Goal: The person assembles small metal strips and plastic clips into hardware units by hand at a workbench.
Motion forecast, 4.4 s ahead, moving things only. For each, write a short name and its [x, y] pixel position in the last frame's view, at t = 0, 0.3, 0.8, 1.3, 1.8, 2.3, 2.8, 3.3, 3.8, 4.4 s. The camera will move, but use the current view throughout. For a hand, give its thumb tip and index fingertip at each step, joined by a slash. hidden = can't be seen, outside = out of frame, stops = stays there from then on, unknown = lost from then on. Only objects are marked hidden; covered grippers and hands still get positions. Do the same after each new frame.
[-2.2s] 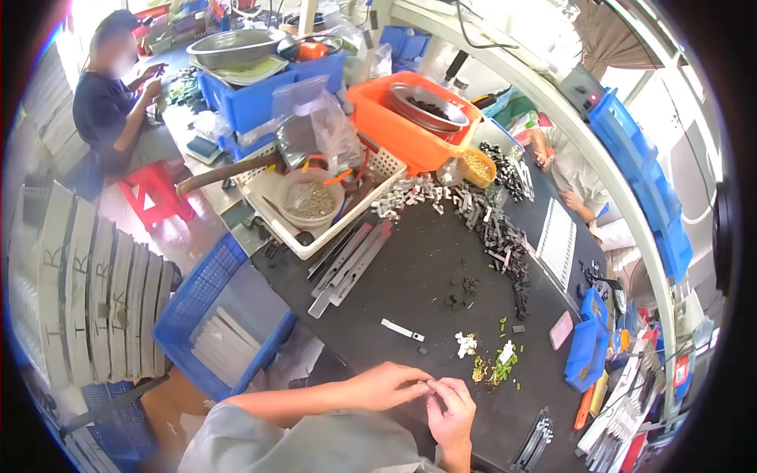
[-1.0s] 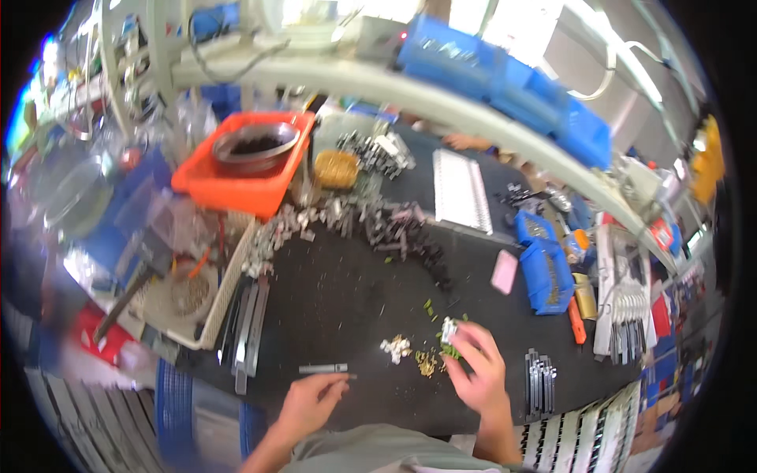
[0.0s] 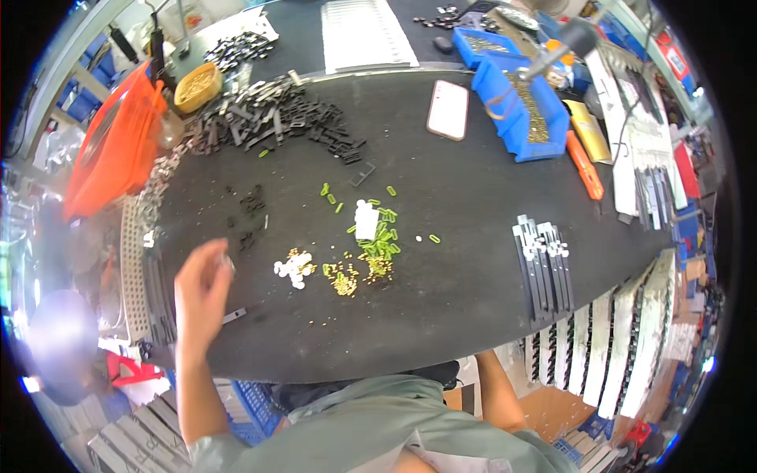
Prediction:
small silver metal clip: [227, 263] [301, 319] [363, 360] [350, 342] [341, 342] [342, 339] [344, 333] [348, 335] stops
left hand: [225, 263]/[223, 247] [292, 330]/[285, 320] [344, 374]/[346, 363] [274, 318]/[267, 316] [280, 345]/[282, 337] [304, 352]/[300, 342] [304, 356]/[303, 347] [336, 360]/[336, 348] [314, 325]/[310, 321] [305, 302]/[301, 299]
right hand: [445, 333]/[447, 322] [437, 343]/[437, 332] [365, 368]/[356, 351] [357, 344]/[350, 335] [349, 341]/[339, 332] [350, 340]/[340, 329] [355, 335]/[342, 324] [345, 353]/[336, 341] [361, 341]/[356, 329] [357, 345]/[351, 329]

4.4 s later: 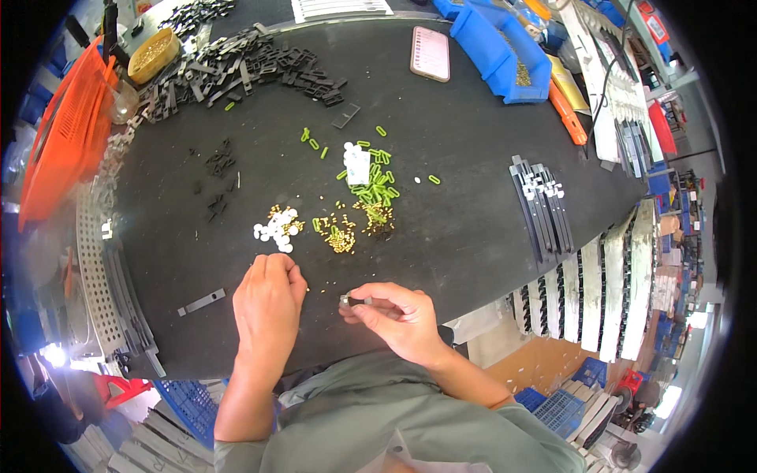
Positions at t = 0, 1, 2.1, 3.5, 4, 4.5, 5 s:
small silver metal clip: [354, 302] [360, 288] [353, 351] [369, 291] [350, 300] [387, 308] [368, 286]
short grey metal strip: [201, 303] [201, 303] [201, 303] [201, 303] [201, 303] [201, 303] [272, 305]
left hand: [293, 271]/[288, 267] [344, 308]/[351, 295] [341, 344]/[342, 337] [364, 310]/[358, 303] [349, 308]/[346, 309] [350, 323]/[358, 306] [290, 318]/[284, 298]
right hand: [361, 311]/[352, 293] [367, 301]/[358, 284] [363, 356]/[356, 340] [372, 313]/[370, 292] [370, 308]/[356, 290] [378, 314]/[370, 297] [373, 290]/[366, 277]

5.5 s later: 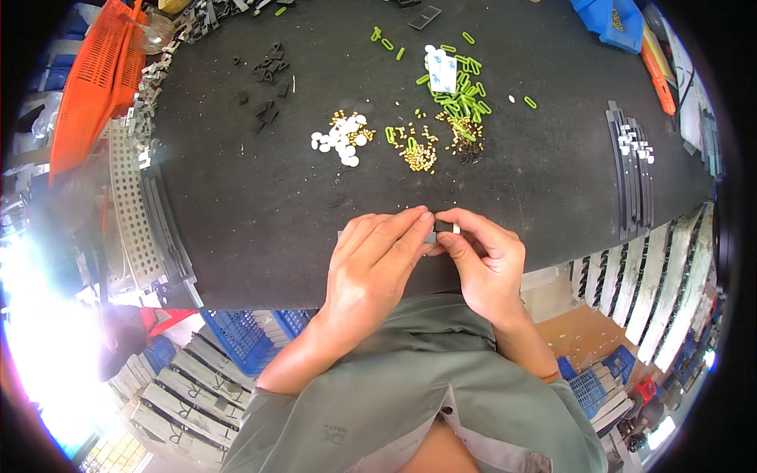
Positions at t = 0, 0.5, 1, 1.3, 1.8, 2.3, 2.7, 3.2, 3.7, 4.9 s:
small silver metal clip: [444, 228] [429, 244] [437, 244] [442, 236] [444, 243] [492, 226] [502, 221] [508, 222] [507, 219] [512, 216]
short grey metal strip: [428, 238] [388, 253] [387, 252] [425, 241] [426, 245] [443, 224] [459, 216] [461, 218] [460, 216] [459, 210]
black plastic clip: hidden hidden hidden hidden hidden hidden hidden [273, 191] hidden [286, 204]
left hand: [421, 248]/[426, 218] [412, 261]/[418, 226] [417, 259]/[423, 223] [423, 254]/[430, 225] [422, 256]/[421, 239] [312, 119]/[298, 91] outside [271, 205]/[272, 187] [394, 62]/[392, 49] [292, 215]/[290, 198]
right hand: [445, 236]/[439, 216] [436, 246]/[427, 229] [438, 245]/[430, 230] [445, 238]/[436, 224] [449, 247]/[438, 233] [492, 229]/[491, 216] [499, 221]/[500, 211] [509, 222]/[508, 213] [506, 220]/[505, 211] [509, 219]/[512, 204]

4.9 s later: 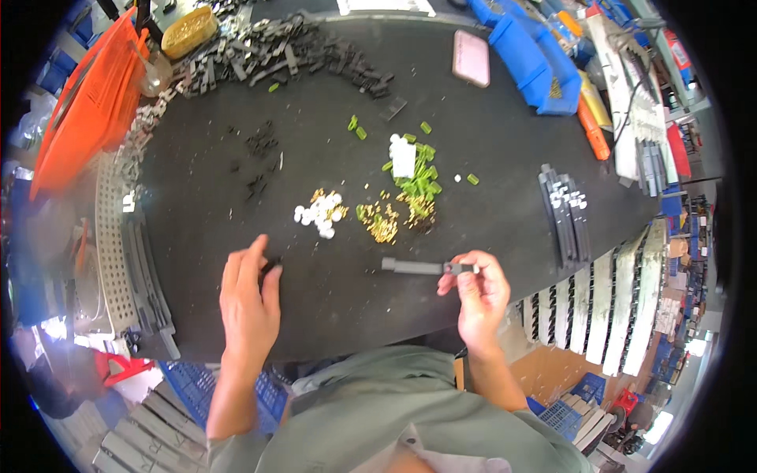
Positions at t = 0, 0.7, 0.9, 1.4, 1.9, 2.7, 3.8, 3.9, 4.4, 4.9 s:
small silver metal clip: [461, 268] [430, 278] [430, 274] [471, 262] [508, 240] [509, 241] [503, 242] [504, 244] [505, 245] [491, 265]
short grey metal strip: [419, 267] [386, 292] [390, 286] [425, 264] [469, 232] [474, 234] [467, 234] [466, 235] [468, 235] [444, 271]
black plastic clip: [270, 265] [348, 301] [360, 289] [388, 263] [435, 222] [442, 224] [434, 224] [433, 225] [436, 226] [414, 272]
long slotted metal strip: hidden hidden hidden [216, 307] [230, 304] [345, 312] [350, 309] [350, 308] [350, 307] [332, 287]
left hand: [274, 274]/[274, 259] [355, 308]/[351, 291] [318, 305]/[300, 281] [199, 275]/[183, 252] [216, 317]/[223, 297] [322, 242]/[323, 232] [336, 329]/[343, 313] [329, 331]/[333, 319] [339, 325]/[352, 309] [319, 301]/[318, 295]
right hand: [460, 272]/[461, 259] [431, 277]/[427, 267] [430, 272]/[426, 263] [472, 265]/[469, 252] [510, 243]/[506, 230] [509, 244]/[508, 231] [504, 244]/[505, 234] [504, 246]/[504, 234] [507, 246]/[506, 235] [495, 267]/[491, 253]

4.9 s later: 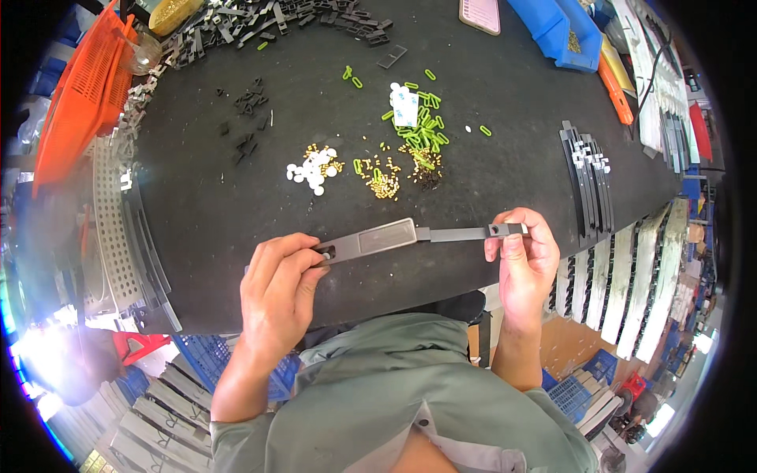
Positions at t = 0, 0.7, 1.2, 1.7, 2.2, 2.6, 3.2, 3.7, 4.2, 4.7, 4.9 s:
small silver metal clip: [509, 229] [445, 271] hidden hidden hidden hidden hidden hidden hidden hidden hidden
long slotted metal strip: [331, 250] [374, 274] [390, 297] [374, 277] [369, 271] stops
black rectangular plastic cover: [392, 56] [392, 56] [392, 56] [392, 56] [391, 50] [398, 107] [409, 269] [422, 287] [367, 237] [402, 249] [413, 253]
left hand: [316, 266]/[314, 259] [348, 292]/[373, 272] [373, 314]/[366, 305] [327, 274]/[318, 263] [387, 61]/[371, 58] [427, 145]/[416, 135] [383, 285]/[383, 258] [404, 305]/[417, 284] [356, 266]/[357, 237] [361, 274]/[333, 260] [384, 275]/[369, 256]
right hand: [512, 232]/[509, 216] [435, 282]/[436, 261] [468, 327]/[472, 310] [449, 263]/[441, 248] [477, 254]/[471, 239] [492, 244]/[489, 221] [394, 287]/[397, 272] [423, 295]/[426, 292] [457, 325]/[477, 299] [309, 314]/[297, 278] [317, 313]/[299, 279]

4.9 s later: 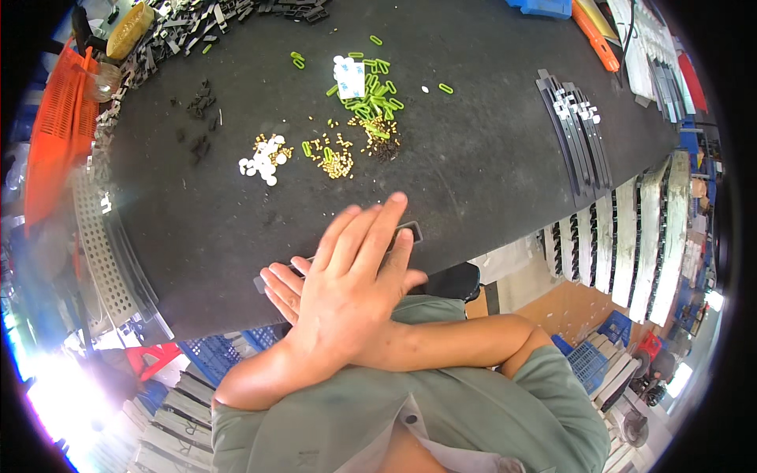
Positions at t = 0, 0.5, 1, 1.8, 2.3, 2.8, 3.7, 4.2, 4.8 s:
long slotted metal strip: [341, 258] [353, 258] [538, 190] [556, 128] [556, 143] stops
black rectangular plastic cover: [377, 234] [409, 239] [543, 142] hidden hidden hidden hidden hidden hidden
bunch of assembled metal strips: [589, 132] [589, 132] [589, 132] [589, 132] [589, 132] [592, 133] [597, 119] [606, 134] [606, 134]
left hand: [357, 260]/[337, 241] [323, 288]/[323, 256] [380, 295]/[384, 269] [341, 268]/[346, 257] [338, 266]/[344, 256] [340, 264]/[345, 255] [226, 199]/[218, 177] [124, 125]/[124, 125] [311, 225]/[302, 190]
right hand: [299, 305]/[275, 272] [383, 306]/[371, 297] [532, 203]/[537, 198] [552, 147]/[584, 140] [563, 150]/[580, 144] [583, 150]/[587, 138] [602, 137]/[615, 127] [518, 212]/[523, 180] [376, 206]/[351, 199]

